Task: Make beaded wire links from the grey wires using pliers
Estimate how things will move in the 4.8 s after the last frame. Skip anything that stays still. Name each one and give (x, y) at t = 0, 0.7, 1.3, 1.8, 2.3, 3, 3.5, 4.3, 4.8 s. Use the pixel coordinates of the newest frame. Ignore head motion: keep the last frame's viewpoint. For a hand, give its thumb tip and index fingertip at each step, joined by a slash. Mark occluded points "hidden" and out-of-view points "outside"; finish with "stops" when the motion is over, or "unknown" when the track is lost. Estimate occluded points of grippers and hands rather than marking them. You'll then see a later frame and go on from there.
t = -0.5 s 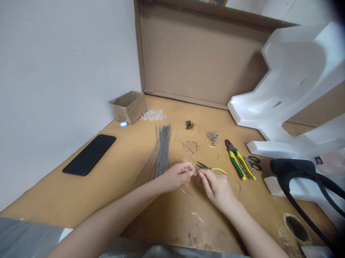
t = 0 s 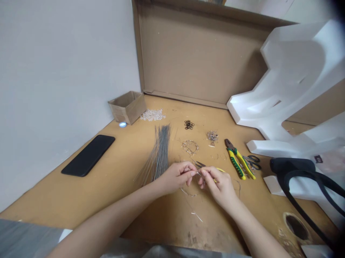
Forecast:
thin beaded wire loop: (194, 177) (191, 171) (190, 174) (188, 170) (186, 168) (189, 169) (190, 176) (192, 179) (192, 185)
left hand: (196, 173)/(197, 177) (190, 161)/(190, 164) (191, 160)/(191, 164) (188, 157)/(187, 161) (186, 155)/(185, 158) (188, 158)/(184, 162) (191, 166)/(191, 170) (193, 167)/(192, 172) (194, 175)/(191, 180)
right hand: (203, 173)/(198, 176) (201, 171)/(196, 167) (200, 172)/(195, 171) (200, 173)/(191, 172) (196, 175)/(194, 179) (198, 171)/(196, 173) (197, 172)/(196, 174) (199, 168)/(194, 175) (216, 158)/(212, 161)

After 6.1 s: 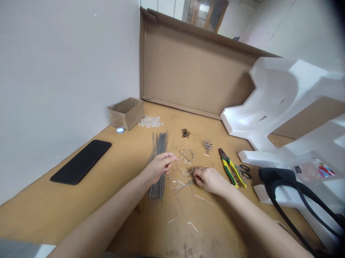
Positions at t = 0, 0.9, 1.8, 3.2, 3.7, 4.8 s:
thin beaded wire loop: (184, 171) (191, 193) (188, 186) (188, 183) (189, 181) (187, 184)
left hand: (177, 157)/(178, 161) (190, 180)/(189, 185) (188, 172)/(186, 186) (190, 175)/(187, 178) (189, 173)/(188, 175) (187, 170)/(189, 176)
right hand: (199, 178)/(198, 181) (193, 182)/(192, 180) (199, 178)/(194, 177) (193, 179)/(191, 179) (196, 176)/(195, 176) (200, 174)/(197, 173)

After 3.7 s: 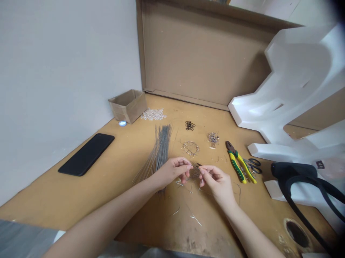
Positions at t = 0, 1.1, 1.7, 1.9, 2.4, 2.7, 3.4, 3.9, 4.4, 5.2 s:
thin beaded wire loop: (192, 176) (191, 178) (187, 185) (187, 185) (194, 183) (195, 182) (195, 179) (190, 169) (194, 173) (196, 176)
left hand: (193, 167)/(191, 169) (190, 164)/(192, 170) (192, 166)/(199, 174) (192, 167)/(198, 174) (198, 178)/(197, 180) (197, 176)/(196, 181) (196, 173)/(194, 176) (188, 159)/(189, 161) (191, 163)/(193, 166) (194, 168)/(193, 172)
right hand: (201, 171)/(199, 170) (204, 168)/(202, 167) (198, 179)/(192, 176) (197, 179)/(192, 177) (203, 170)/(200, 174) (202, 173)/(199, 175) (203, 173)/(198, 170) (198, 184)/(192, 181) (207, 168)/(203, 167) (208, 169)/(203, 167)

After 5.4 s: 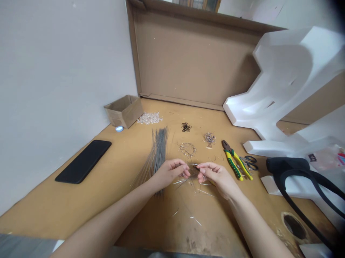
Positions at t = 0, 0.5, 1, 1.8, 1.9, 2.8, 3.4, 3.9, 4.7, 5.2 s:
thin beaded wire loop: (192, 175) (191, 176) (190, 177) (189, 182) stops
right hand: (201, 169)/(198, 167) (197, 173)/(194, 173) (195, 174)/(191, 175) (192, 178)/(190, 178) (192, 180)/(189, 180) (193, 181)/(188, 176) (193, 178)/(190, 179) stops

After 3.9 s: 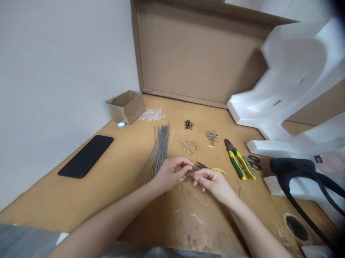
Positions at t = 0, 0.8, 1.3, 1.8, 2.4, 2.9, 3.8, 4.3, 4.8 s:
thin beaded wire loop: (191, 181) (191, 180) (191, 180) (192, 181) (192, 178) (196, 177) (191, 172) (193, 176) (193, 175)
left hand: (190, 168)/(193, 167) (190, 168)/(193, 169) (191, 169)/(193, 170) (191, 172)/(195, 174) (191, 167)/(192, 166) (193, 170)/(196, 177) (189, 163)/(189, 162) (194, 172)/(193, 172) (193, 169)/(189, 172)
right hand: (194, 177)/(192, 180) (194, 176)/(194, 180) (194, 176)/(194, 179) (195, 175)/(195, 180) (199, 171)/(193, 170) (202, 169)/(199, 169) stops

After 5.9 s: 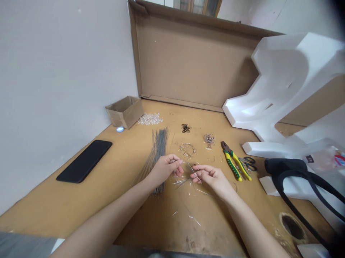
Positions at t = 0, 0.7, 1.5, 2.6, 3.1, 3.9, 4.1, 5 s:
thin beaded wire loop: (187, 171) (187, 171) (187, 171) (186, 169) (180, 165) (180, 163) (182, 162) (179, 167)
left hand: (185, 161)/(181, 165) (185, 161)/(183, 166) (183, 163)/(184, 164) (182, 159)/(180, 166) (175, 151)/(176, 158) (174, 150)/(174, 157) (173, 150)/(174, 157) (177, 155)/(176, 162)
right hand: (198, 172)/(193, 169) (196, 171)/(196, 172) (197, 170)/(198, 171) (197, 172)/(194, 173) (195, 168)/(194, 172) (195, 165)/(197, 163) (196, 167)/(195, 164) (198, 179)/(195, 182)

